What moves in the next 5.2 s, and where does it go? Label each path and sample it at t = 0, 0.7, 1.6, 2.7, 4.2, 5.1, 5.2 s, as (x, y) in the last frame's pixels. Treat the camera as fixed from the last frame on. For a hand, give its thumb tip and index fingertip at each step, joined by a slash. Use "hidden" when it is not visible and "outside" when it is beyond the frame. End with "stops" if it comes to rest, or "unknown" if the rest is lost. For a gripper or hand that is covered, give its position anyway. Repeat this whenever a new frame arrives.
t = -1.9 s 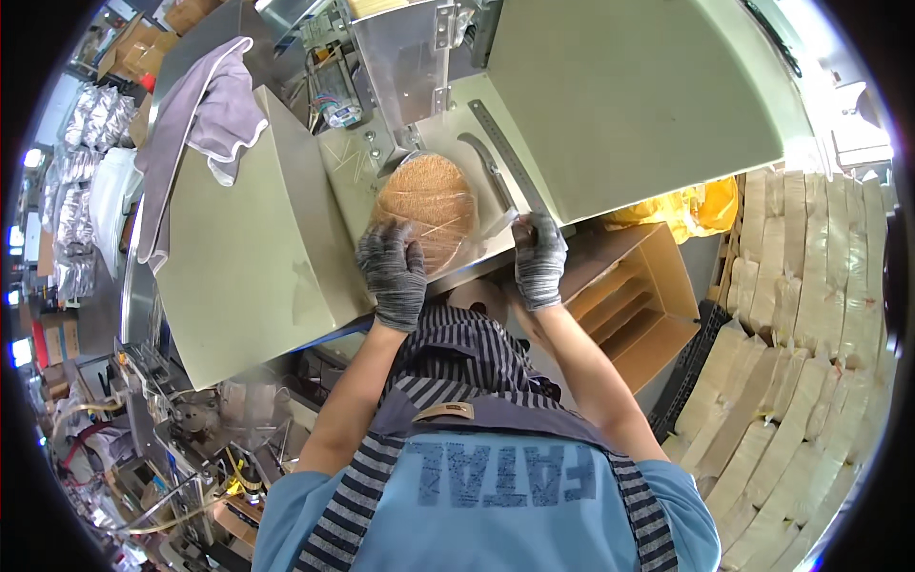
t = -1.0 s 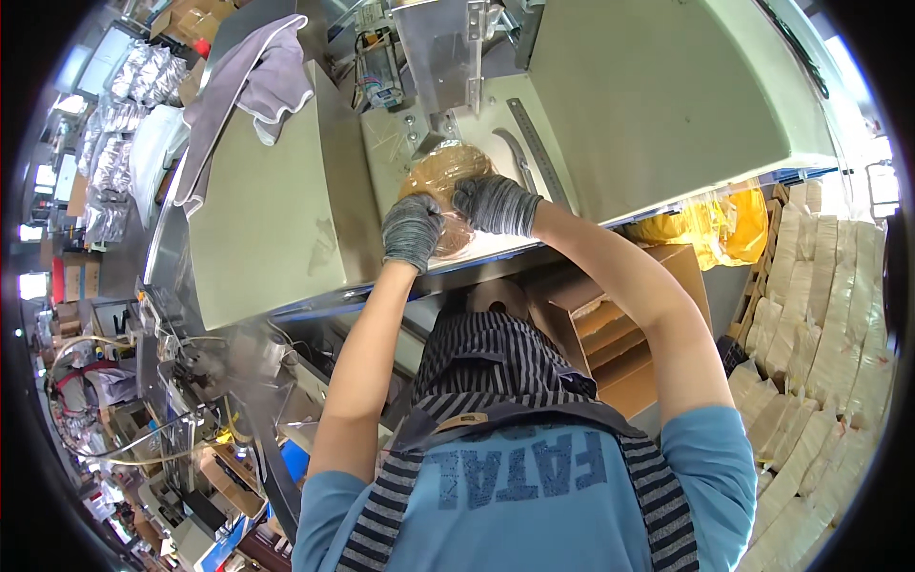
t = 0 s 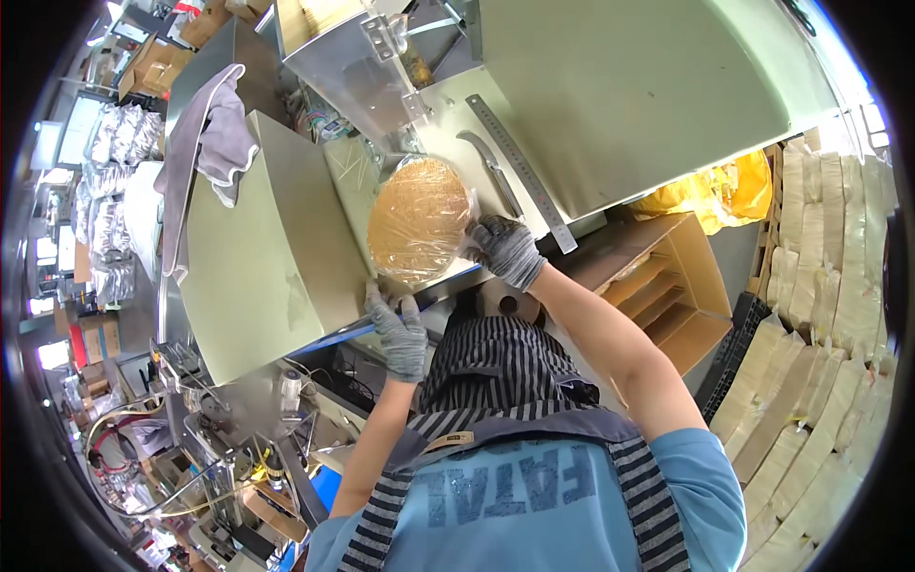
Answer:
round bundle of wooden sticks: (419, 219) (424, 221) outside outside (339, 11) outside outside
clear plastic bag: (422, 219) (424, 221) outside outside (339, 11) outside outside
left hand: (409, 297)/(381, 282) (365, 267)/(380, 244) (274, 122)/(382, 46) outside outside outside outside
right hand: (467, 253)/(470, 228) (425, 259)/(424, 250) unknown

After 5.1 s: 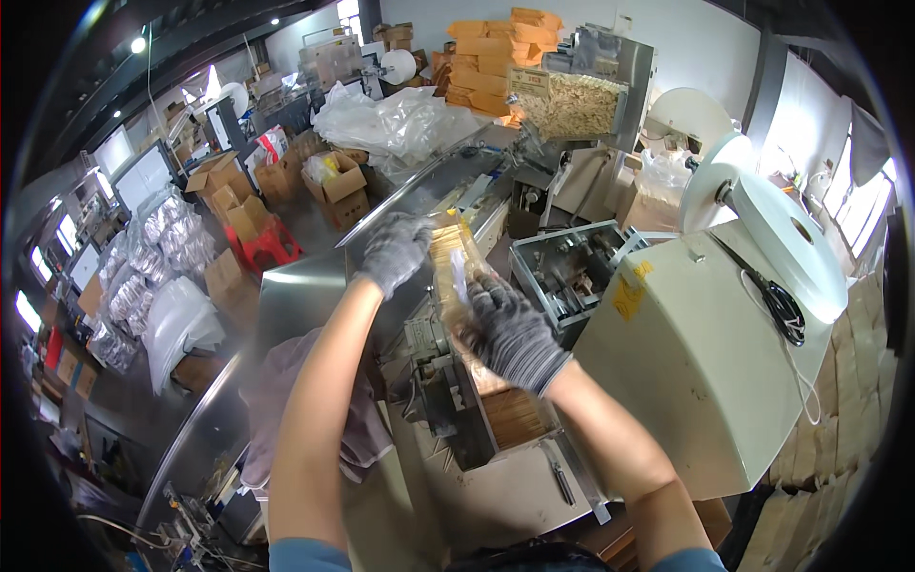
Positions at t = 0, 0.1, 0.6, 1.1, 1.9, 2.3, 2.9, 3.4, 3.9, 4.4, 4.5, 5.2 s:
round bundle of wooden sticks: (466, 293) (465, 290) (458, 290) (456, 288) (461, 295) (476, 328) (482, 340) (497, 338) (494, 323) (477, 334) (474, 327) (483, 320)
black scissors: (768, 292) (768, 292) (768, 292) (768, 292) (768, 292) (768, 292) (768, 292) (768, 292) (770, 288) (827, 228) (836, 234) (592, 369)
clear plastic bag: (466, 293) (464, 289) (463, 283) (462, 282) (466, 292) (481, 333) (486, 348) (503, 347) (503, 333) (484, 346) (481, 339) (483, 323)
knotted plastic bag end: (459, 272) (459, 272) (459, 272) (459, 272) (459, 272) hidden hidden hidden hidden hidden hidden (445, 310)
left hand: (424, 229)/(428, 222) (437, 234)/(435, 232) (434, 232)/(432, 230) (435, 228)/(432, 229) (438, 241)/(450, 239) (487, 308)/(474, 270) (497, 309)/(508, 279) (495, 312)/(523, 283) (520, 311)/(489, 262) (491, 313)/(466, 266) (482, 312)/(472, 272) (476, 278)/(473, 275)
right hand: (464, 327)/(475, 279) (468, 330)/(477, 291) (466, 334)/(472, 295) (464, 336)/(472, 295) (469, 328)/(474, 288) (472, 341)/(478, 283) (492, 341)/(483, 298) (513, 346)/(499, 304) (777, 296)/(780, 294) (815, 218)/(804, 222) (829, 219)/(812, 228) (587, 418)/(617, 390)

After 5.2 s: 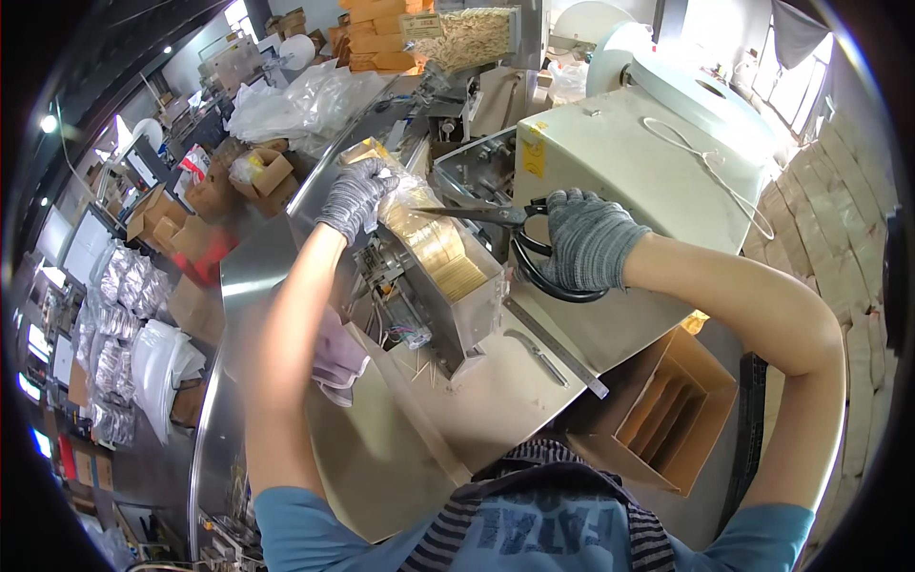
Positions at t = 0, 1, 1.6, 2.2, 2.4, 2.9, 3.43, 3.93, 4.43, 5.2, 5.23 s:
round bundle of wooden sticks: (415, 217) (416, 217) (416, 217) (416, 217) (416, 217) (416, 217) (416, 217) (416, 217) (430, 206) (398, 219) (398, 219)
black scissors: (518, 219) (476, 208) (463, 200) (441, 198) (435, 182) (469, 144) (419, 120) (387, 148) (437, 54) (439, 149) (443, 150)
clear plastic bag: (409, 209) (410, 208) (408, 213) (404, 206) (403, 206) (403, 206) (409, 196) (417, 201) (427, 199) (384, 225) (387, 224)
knotted plastic bag end: (375, 210) (380, 174) (388, 173) (384, 167) (374, 142) (475, 412) stops
left hand: (397, 181)/(395, 181) (386, 166)/(381, 166) (389, 163)/(382, 156) (391, 156)/(387, 154) (366, 125)/(357, 129) (389, 269)/(379, 258) (365, 149)/(361, 150) (354, 164)/(351, 163) (404, 190)/(386, 176) (431, 277)/(423, 272) (432, 279)/(424, 273)
right hand: (527, 261)/(551, 236) (474, 260)/(516, 194) (473, 230)/(503, 194) (445, 224)/(475, 198) (431, 201)/(466, 187) (504, 141)/(503, 124) (455, 116)/(436, 88) (384, 125)/(373, 126) (472, 60)/(463, 28) (477, 189)/(490, 173) (477, 184)/(490, 172)

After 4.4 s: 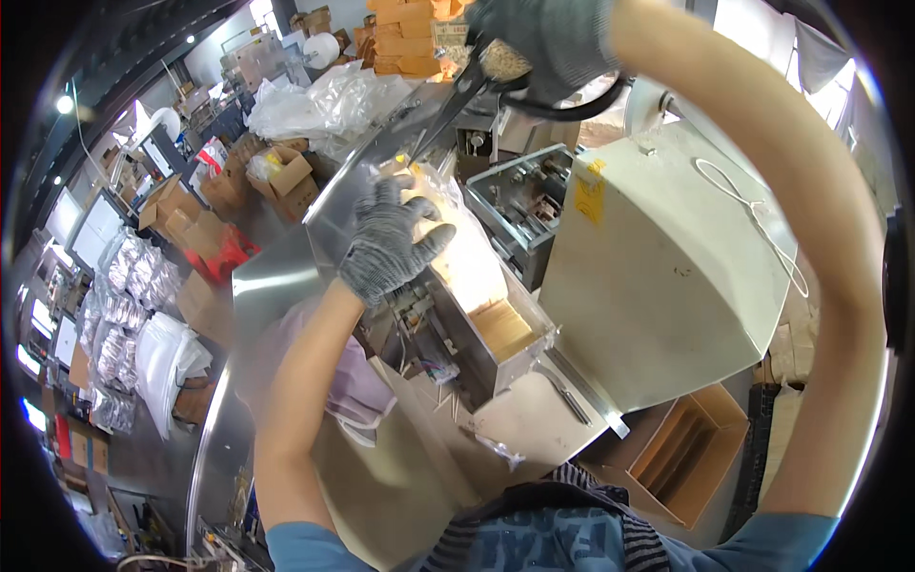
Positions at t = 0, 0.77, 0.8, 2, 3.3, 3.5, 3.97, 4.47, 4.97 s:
round bundle of wooden sticks: (457, 246) (431, 267) (431, 267) (443, 260) (437, 245) (444, 237) (443, 242) (436, 241) (442, 234)
black scissors: (479, 79) (484, 195) (490, 197) (713, 192) (704, 205) stops
clear plastic bag: (457, 240) (419, 277) (421, 276) (436, 278) (433, 253) (437, 237) (440, 235) (433, 230) (444, 228)
left hand: (431, 228)/(410, 210) (465, 331)/(457, 326) (465, 332)/(458, 328) (435, 274)/(429, 259) (430, 259)/(404, 202) (424, 250)/(413, 204) (428, 236)/(422, 205) (404, 248)/(403, 225) (423, 236)/(418, 206)
right hand: (521, 91)/(510, 52) (532, 248)/(545, 229) (532, 243)/(546, 229) (705, 197)/(727, 210) (479, 310)/(471, 285) (475, 288)/(478, 277) (468, 264)/(475, 252) (471, 258)/(478, 250) (485, 251)/(483, 246)

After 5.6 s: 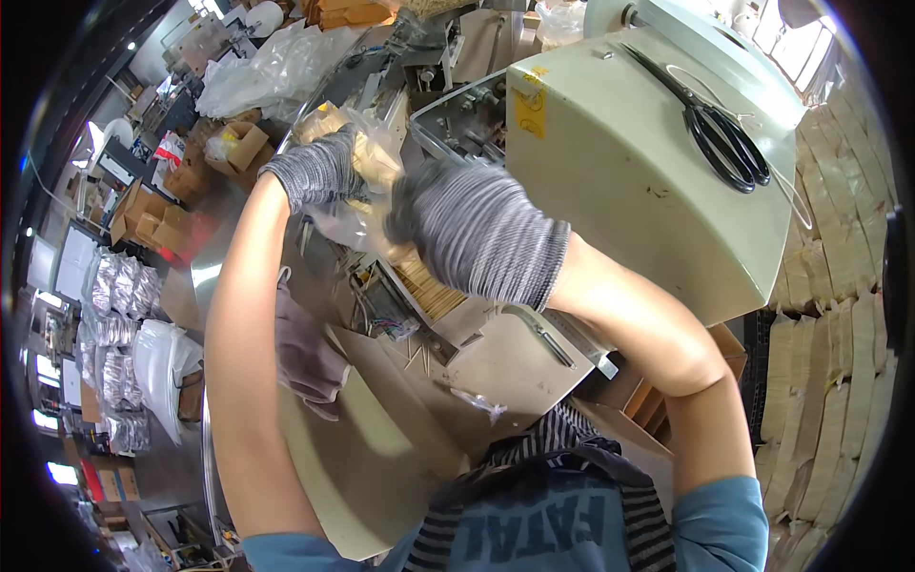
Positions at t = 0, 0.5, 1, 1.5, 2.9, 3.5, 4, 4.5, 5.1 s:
clear plastic bag: (365, 193) (370, 178) (373, 176) (379, 168) (366, 138) (356, 130) (360, 148) (367, 145) (348, 150)
left hand: (358, 189)/(361, 161) (355, 172)/(357, 146) (355, 170)/(358, 137) (362, 198)/(379, 161) (347, 159)/(370, 158) (367, 144)/(376, 127) (370, 141)/(375, 145) (364, 127)/(368, 138) (333, 163)/(355, 146)
right hand: (415, 210)/(404, 200) (430, 254)/(420, 244) (424, 247)/(405, 239) (417, 220)/(423, 150) (390, 149)/(385, 135) (394, 122)/(398, 101) (424, 219)/(431, 186) (423, 201)/(423, 185) (405, 201)/(401, 172)

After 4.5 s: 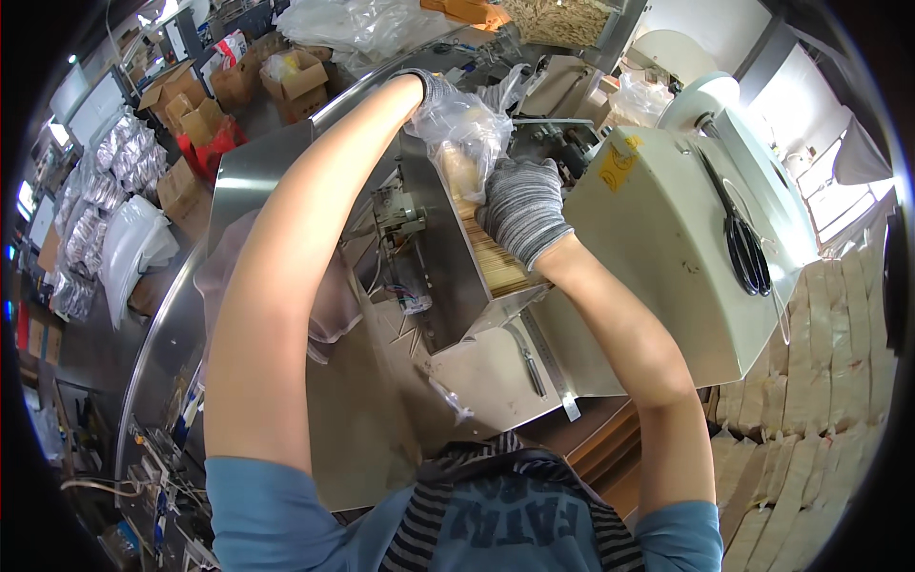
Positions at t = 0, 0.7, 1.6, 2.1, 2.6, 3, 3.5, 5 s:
round bundle of wooden sticks: (460, 166) (461, 164) (485, 175) (481, 170) (474, 158) (475, 153) (477, 152) (466, 173)
clear plastic bag: (465, 129) (459, 124) (468, 130) (454, 134) (433, 146) (430, 149) (444, 141) (449, 134)
left hand: (462, 113)/(459, 123) (443, 128)/(465, 124) (442, 153)/(480, 137) (466, 127)/(466, 131) (476, 168)/(470, 155) (485, 153)/(477, 136) (478, 150)/(476, 123) (469, 132)/(455, 132)
right hand: (499, 198)/(501, 185) (487, 191)/(492, 166) (506, 179)/(509, 171) (498, 189)/(494, 176) (490, 197)/(488, 191) (475, 200)/(485, 199) (482, 199)/(487, 199) (494, 158)/(489, 144)

